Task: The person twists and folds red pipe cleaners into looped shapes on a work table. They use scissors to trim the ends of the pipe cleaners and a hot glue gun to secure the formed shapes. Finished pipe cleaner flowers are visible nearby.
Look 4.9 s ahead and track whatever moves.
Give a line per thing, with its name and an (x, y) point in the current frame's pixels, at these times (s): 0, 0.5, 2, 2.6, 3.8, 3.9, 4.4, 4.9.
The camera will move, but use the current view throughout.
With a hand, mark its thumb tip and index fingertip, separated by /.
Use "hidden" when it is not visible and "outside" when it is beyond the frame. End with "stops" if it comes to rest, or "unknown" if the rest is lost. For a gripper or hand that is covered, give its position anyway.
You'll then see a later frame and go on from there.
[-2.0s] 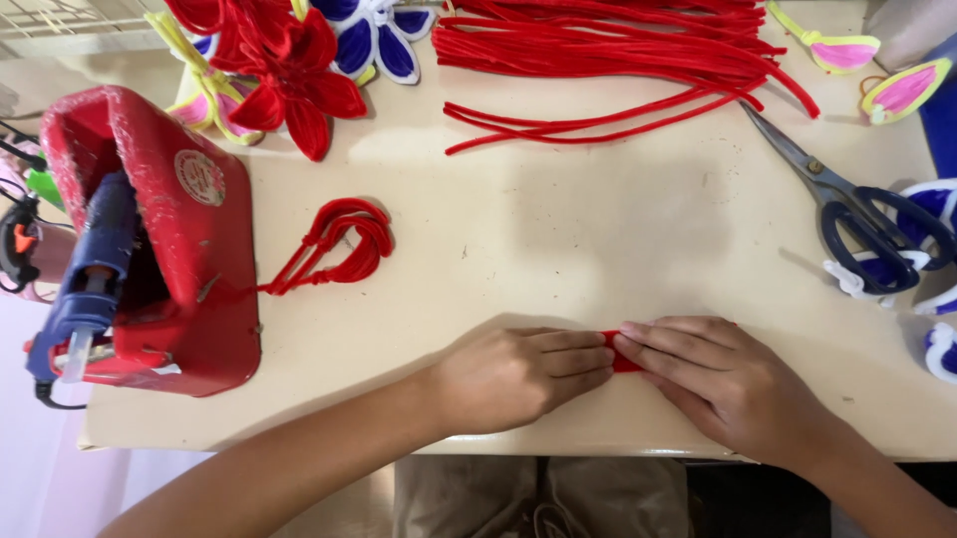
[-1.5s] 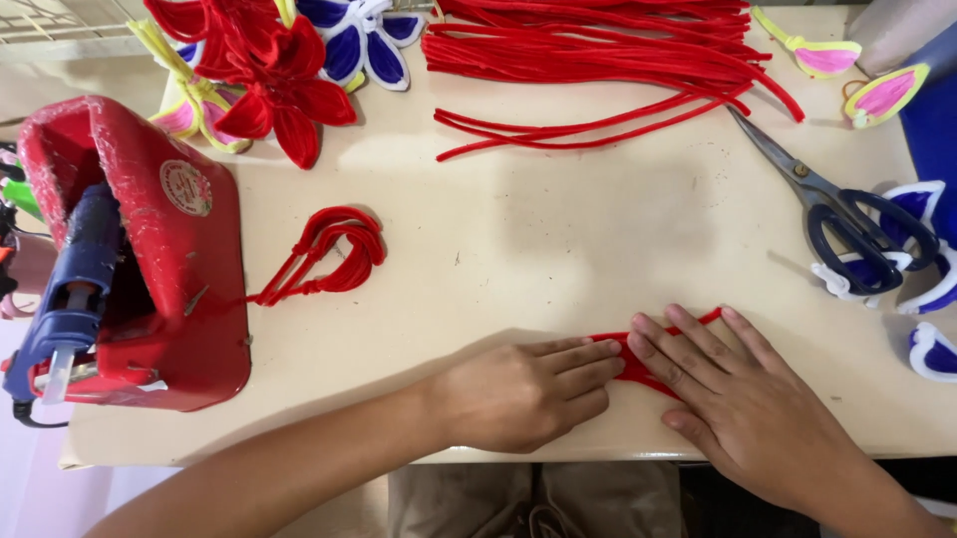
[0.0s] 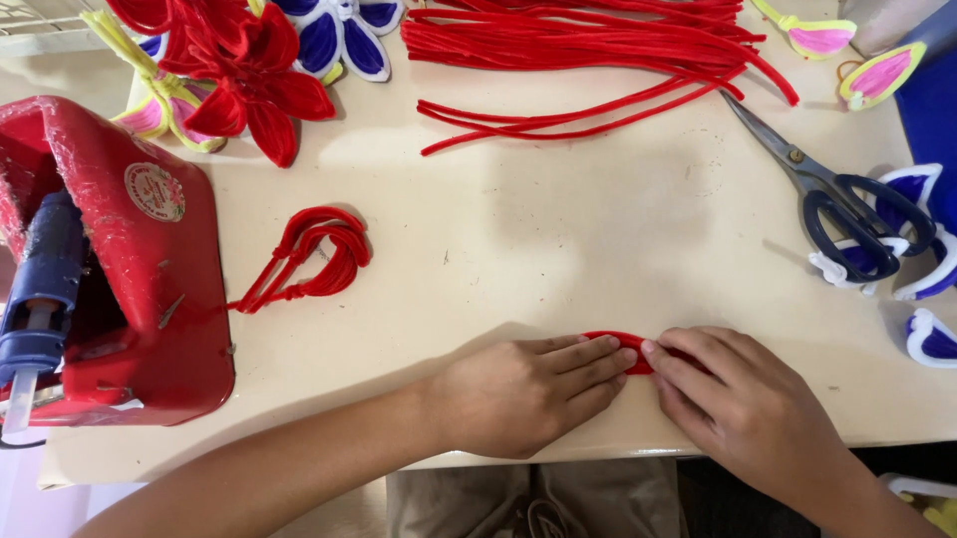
red pipe cleaner petal: (631, 353) (633, 351) (629, 345) (626, 350) (587, 308) (576, 297) (543, 251) (596, 250)
left hand: (581, 404)/(621, 378) (582, 402)/(625, 378) (579, 411)/(626, 383) (572, 416)/(626, 382) (583, 289)/(569, 311) (603, 276)/(588, 314) (558, 229)/(561, 261) (567, 251)/(582, 266)
right hand: (655, 378)/(647, 353) (661, 372)/(651, 338) (663, 366)/(635, 320) (652, 367)/(624, 311) (654, 301)/(616, 261) (641, 267)/(599, 244) (575, 232)/(562, 210) (618, 225)/(599, 222)

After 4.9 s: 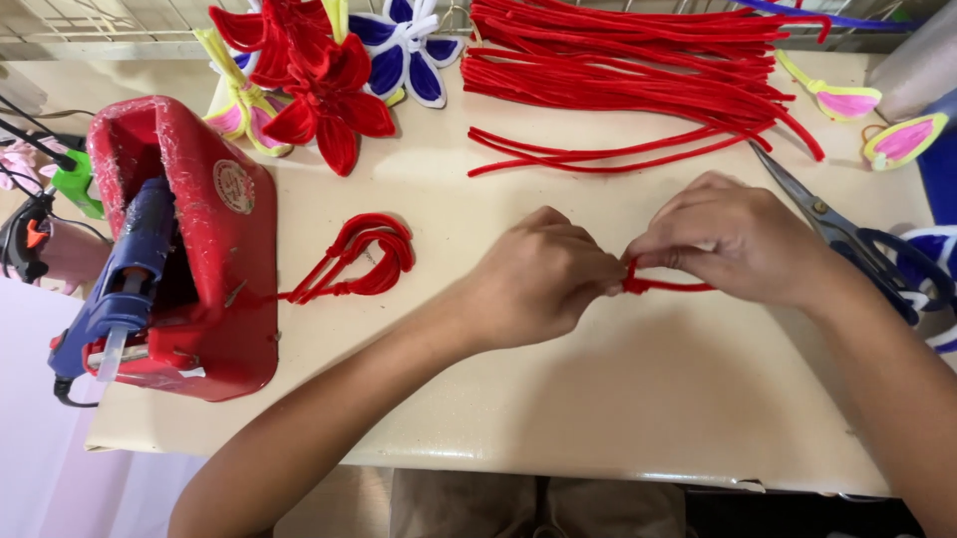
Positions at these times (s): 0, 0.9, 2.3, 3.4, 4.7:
red pipe cleaner petal: (630, 279) (609, 236) (576, 282) (591, 272) (652, 254)
left hand: (602, 278)/(615, 292) (579, 230)/(593, 239) (606, 246)/(620, 275) (617, 270)/(621, 310) (629, 288)/(653, 304)
right hand: (651, 258)/(633, 253) (615, 264)/(603, 285) (634, 251)/(631, 246) (641, 260)/(643, 259) (660, 219)/(636, 220)

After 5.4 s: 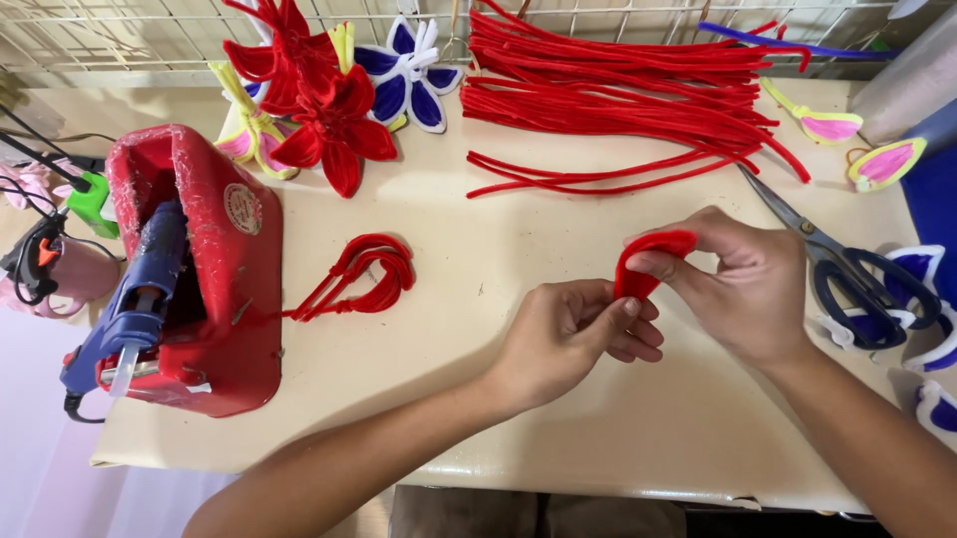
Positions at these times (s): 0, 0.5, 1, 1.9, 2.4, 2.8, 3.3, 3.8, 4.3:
red pipe cleaner petal: (643, 266) (621, 274) (632, 275) (607, 265) (583, 251) (605, 284) (607, 264) (605, 264) (617, 272)
left hand: (635, 300)/(652, 323) (617, 304)/(634, 313) (627, 316)/(646, 323) (614, 292)/(632, 291) (617, 278)/(605, 189) (608, 306)/(620, 269) (610, 305)/(615, 219) (580, 244)/(542, 265) (592, 279)/(610, 242)
right hand: (636, 251)/(639, 249) (605, 273)/(609, 269) (614, 270)/(632, 212) (670, 241)/(621, 193) (613, 278)/(612, 321) (641, 301)/(674, 338) (641, 283)/(671, 331) (626, 292)/(660, 339) (638, 288)/(667, 331)

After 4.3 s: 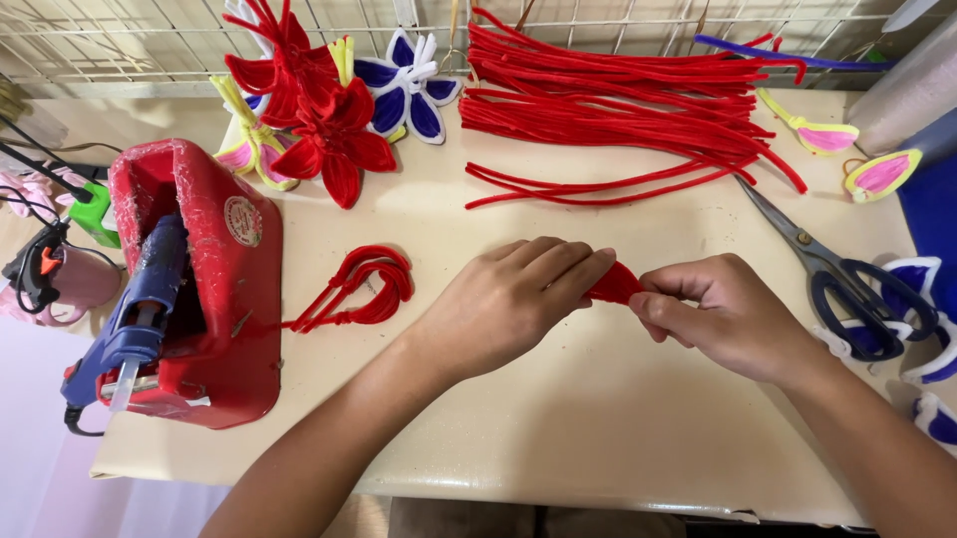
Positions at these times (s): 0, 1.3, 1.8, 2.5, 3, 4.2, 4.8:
red pipe cleaner petal: (613, 284) (617, 294) (614, 302) (618, 314) (615, 319) (605, 317) (604, 317)
left hand: (589, 290)/(606, 255) (580, 282)/(605, 266) (587, 284)/(603, 276) (585, 294)/(607, 291) (612, 312)/(596, 297) (579, 293)/(599, 292) (578, 294)/(596, 291)
right hand: (634, 300)/(663, 342) (630, 310)/(661, 346) (618, 315)/(653, 353) (615, 321)/(642, 354) (608, 330)/(636, 355) (596, 338)/(598, 335) (597, 340)/(599, 337)

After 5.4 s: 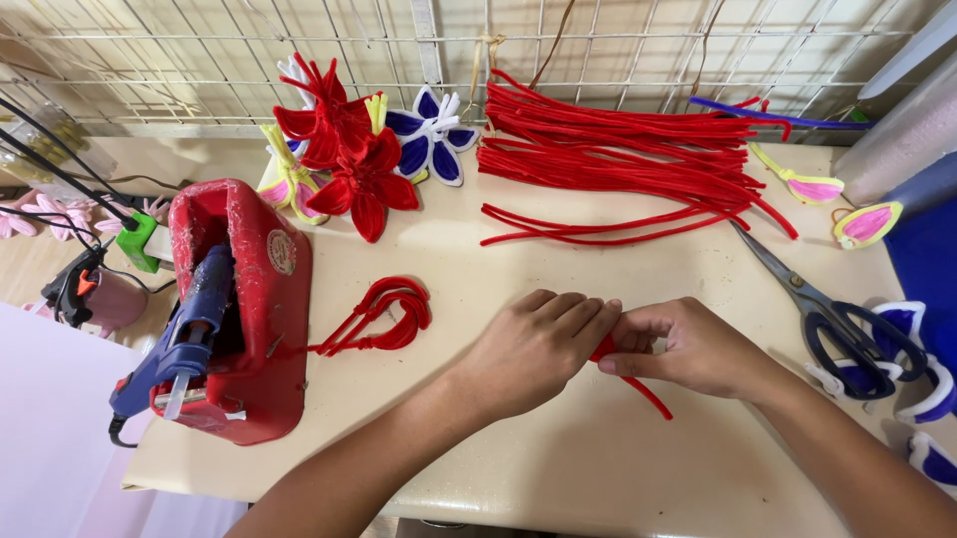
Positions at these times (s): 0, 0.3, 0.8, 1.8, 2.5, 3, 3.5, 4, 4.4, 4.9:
red pipe cleaner petal: (604, 348) (603, 349) (595, 329) (588, 342) (585, 325) (593, 286) (593, 300) (596, 310) (620, 273) (595, 318)
left hand: (584, 323)/(607, 311) (583, 327)/(605, 312) (607, 347)/(607, 300) (608, 325)/(618, 311) (594, 307)/(598, 281) (594, 305)/(592, 300) (616, 311)/(618, 296) (578, 282)/(591, 299) (588, 296)/(604, 264) (596, 315)/(623, 277)
right hand: (601, 372)/(605, 364) (600, 374)/(605, 366) (616, 340)/(602, 338) (612, 359)/(585, 349) (604, 355)/(591, 351) (612, 315)/(600, 316) (615, 331)/(599, 328) (627, 304)/(610, 295) (653, 268)/(645, 264) (612, 333)/(590, 336)

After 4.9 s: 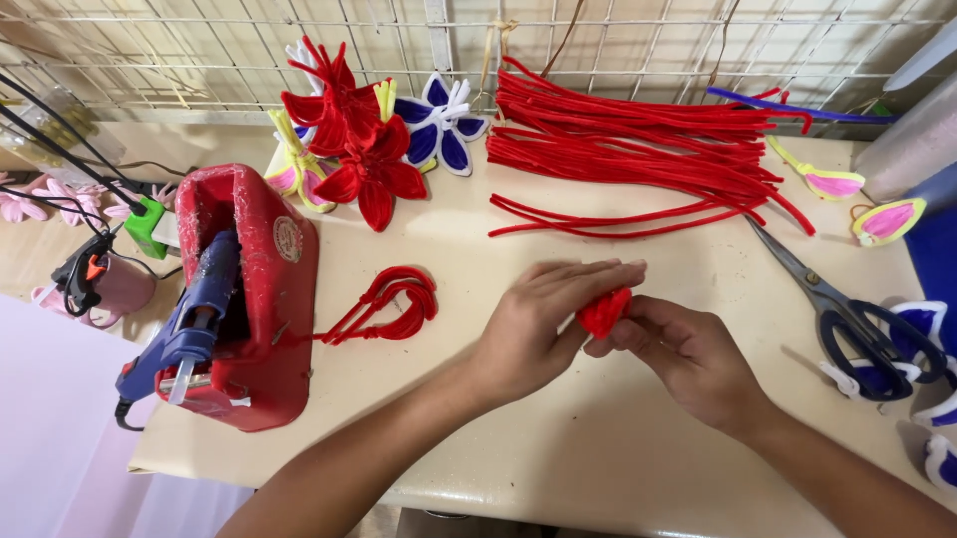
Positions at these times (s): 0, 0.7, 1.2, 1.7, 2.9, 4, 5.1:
red pipe cleaner petal: (604, 312) (612, 284) (407, 291) (391, 297) stops
red pipe cleaner: (625, 232) (625, 232) (625, 232) (629, 234) (665, 252) (644, 280) (621, 346)
red pipe cleaner: (636, 218) (636, 218) (636, 218) (636, 218) (657, 258) (655, 377) (655, 377)
left hand: (605, 310)/(635, 271) (593, 309)/(603, 307) (410, 309)/(387, 299) (547, 232)/(569, 218) (607, 233)/(611, 233) (629, 324)/(662, 263) (611, 282)/(653, 291)
right hand: (621, 328)/(598, 331) (638, 291)/(639, 248) (653, 270)/(642, 254) (669, 251)/(656, 227) (688, 245)/(691, 236) (661, 289)/(637, 287) (620, 308)/(604, 338)

